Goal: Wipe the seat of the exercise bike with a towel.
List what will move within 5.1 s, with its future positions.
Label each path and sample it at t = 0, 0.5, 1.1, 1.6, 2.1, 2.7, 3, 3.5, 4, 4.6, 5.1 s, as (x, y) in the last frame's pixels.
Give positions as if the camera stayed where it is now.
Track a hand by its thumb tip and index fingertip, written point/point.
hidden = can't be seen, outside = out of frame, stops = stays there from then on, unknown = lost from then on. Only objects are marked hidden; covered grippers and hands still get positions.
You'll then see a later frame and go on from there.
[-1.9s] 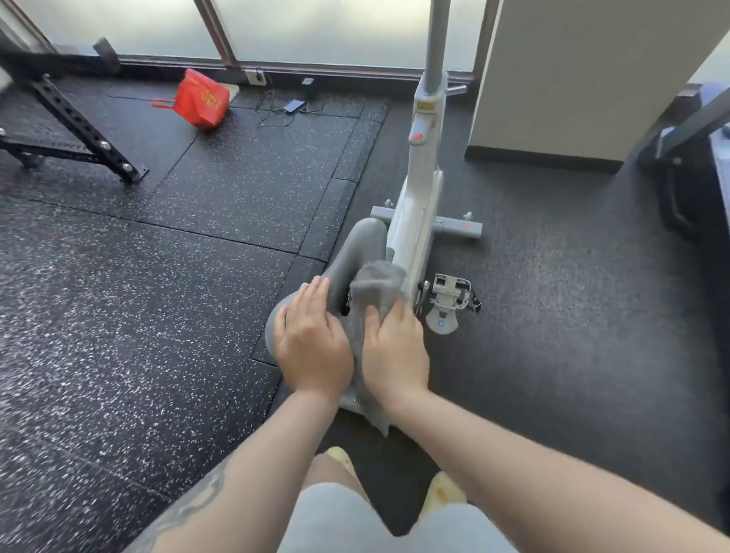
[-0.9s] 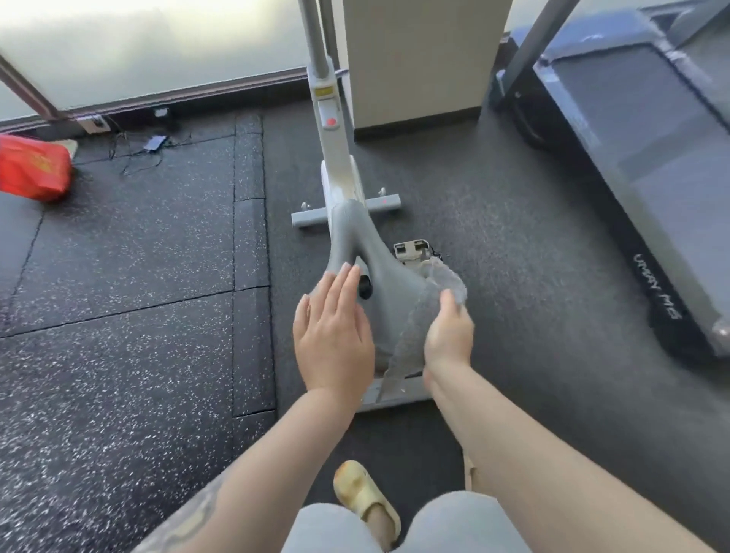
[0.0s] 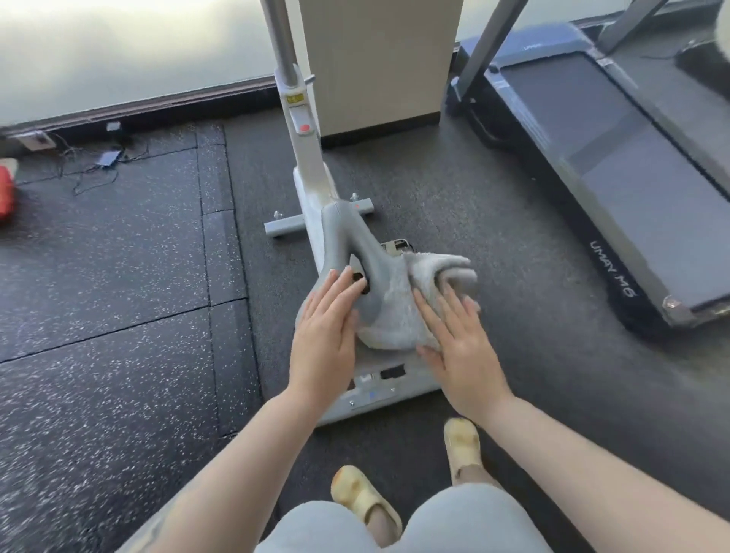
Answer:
gray towel: (420, 294) (391, 296) (367, 312) (350, 320) (332, 307) (326, 271) (326, 278) (321, 302) (346, 281) (367, 262) (361, 245)
left hand: (349, 308)/(361, 278) (326, 326)/(311, 298) (290, 362)/(307, 337) (279, 369)/(311, 346) (267, 351)/(285, 336) (277, 317)/(300, 307) (275, 310)/(305, 305) (265, 318)/(315, 309) (302, 289)/(308, 287) (332, 285)/(327, 268) (336, 283)/(328, 268)
right hand: (417, 337)/(419, 290) (397, 344)/(364, 325) (391, 367)/(362, 374) (380, 377)/(367, 375) (299, 363)/(297, 348) (299, 282)/(311, 283) (288, 291)/(306, 297) (309, 368)/(310, 361) (361, 300)/(353, 272) (368, 285)/(393, 243) (369, 257)/(380, 237)

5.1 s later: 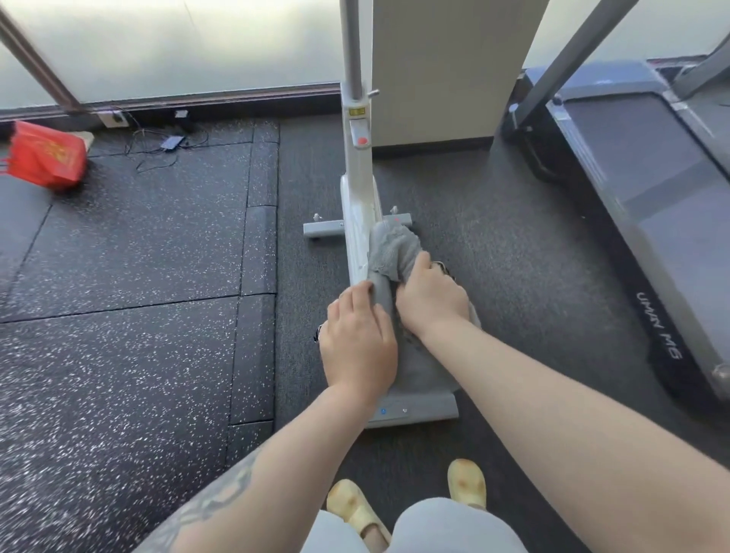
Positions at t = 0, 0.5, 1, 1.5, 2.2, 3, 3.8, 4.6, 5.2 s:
gray towel: (405, 268) (402, 284) (412, 291) (413, 300) (447, 337) (457, 311) (389, 267) (388, 340) (434, 289)
left hand: (378, 305)/(370, 287) (376, 307)/(369, 286) (374, 306)/(367, 284) (374, 306)/(367, 285) (387, 317)/(369, 290) (328, 331)/(321, 313) (330, 328)/(331, 311) (311, 341)/(326, 332) (347, 310)/(352, 296)
right hand: (411, 281)/(425, 262) (405, 304)/(430, 278) (408, 309)/(439, 273) (409, 275)/(424, 269) (460, 293)/(450, 306) (434, 291)/(436, 289) (349, 249)/(357, 258) (373, 412)/(353, 400) (417, 312)/(440, 286)

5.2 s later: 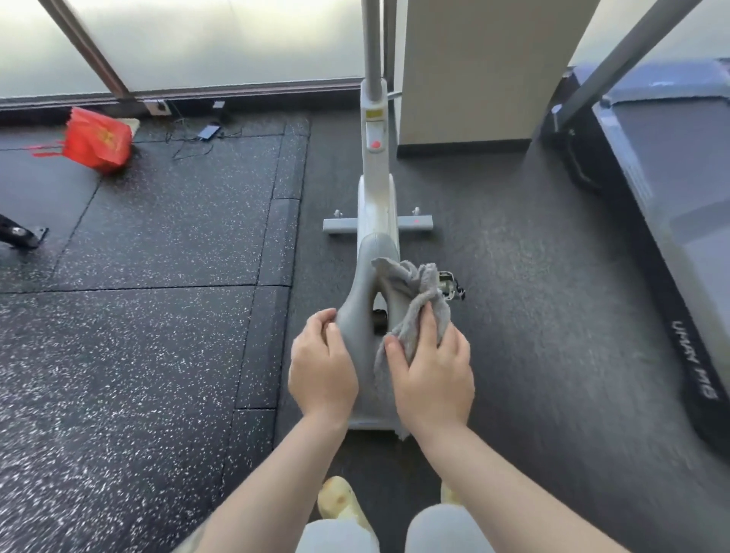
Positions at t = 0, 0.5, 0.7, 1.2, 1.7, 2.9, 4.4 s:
gray towel: (415, 310) (390, 298) (382, 276) (351, 326) (359, 360) (448, 389) (372, 248)
left hand: (324, 324)/(333, 309) (326, 324)/(333, 308) (326, 325)/(330, 309) (272, 382)/(305, 375) (288, 355)/(312, 360) (348, 340)/(345, 305) (352, 312)/(340, 307)
right hand: (392, 333)/(425, 307) (377, 244)/(399, 242) (347, 242)/(354, 242) (286, 360)/(308, 358) (347, 430)/(319, 401) (430, 371)/(465, 371) (346, 261)/(347, 245)

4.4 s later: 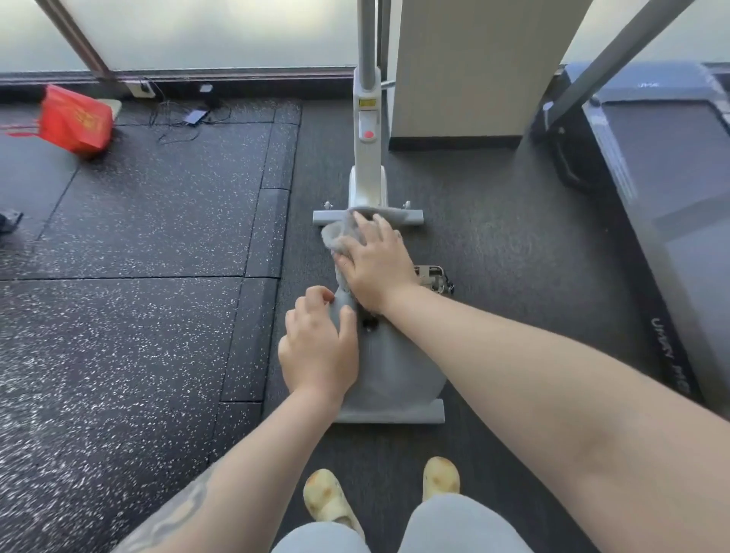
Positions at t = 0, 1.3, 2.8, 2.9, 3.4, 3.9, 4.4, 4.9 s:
gray towel: (363, 239) (412, 328) (345, 337) (341, 342) (447, 331) (425, 397) (404, 336) (386, 267)
left hand: (342, 305)/(330, 300) (324, 319)/(319, 301) (258, 348)/(317, 349) (269, 347)/(326, 353) (290, 319)/(317, 319) (299, 326)/(315, 320) (300, 332)/(307, 310) (296, 334)/(305, 313)
right hand: (336, 252)/(338, 236) (383, 373)/(399, 321) (292, 388)/(304, 378) (304, 408)/(301, 390) (436, 360)/(454, 331) (398, 369)/(443, 393) (383, 330)/(423, 293) (358, 258)/(388, 223)

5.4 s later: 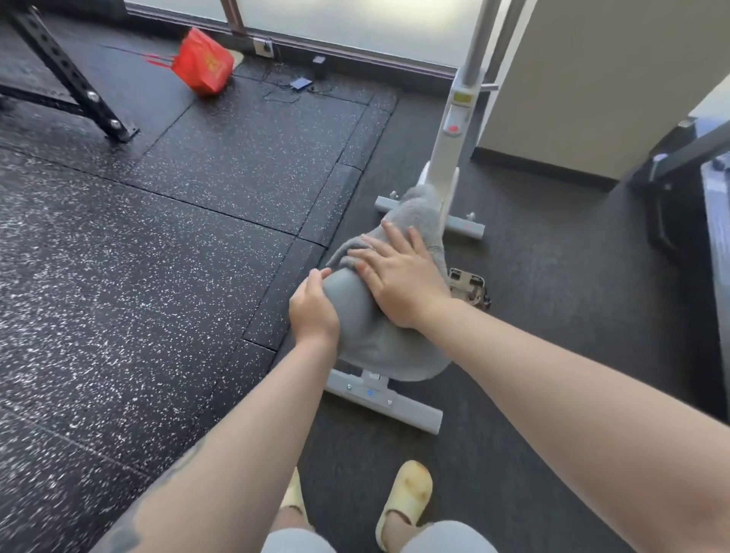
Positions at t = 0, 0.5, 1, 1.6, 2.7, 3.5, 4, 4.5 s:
gray towel: (399, 239) (385, 295) (371, 325) (337, 281) outside outside outside outside
left hand: (316, 270)/(336, 270) (320, 292)/(340, 300) (324, 346)/(334, 303) (294, 226)/(293, 226) outside outside outside outside
right hand: (356, 258)/(345, 249) (317, 354)/(315, 322) (356, 385)/(354, 359) (325, 227)/(342, 232) outside outside outside outside

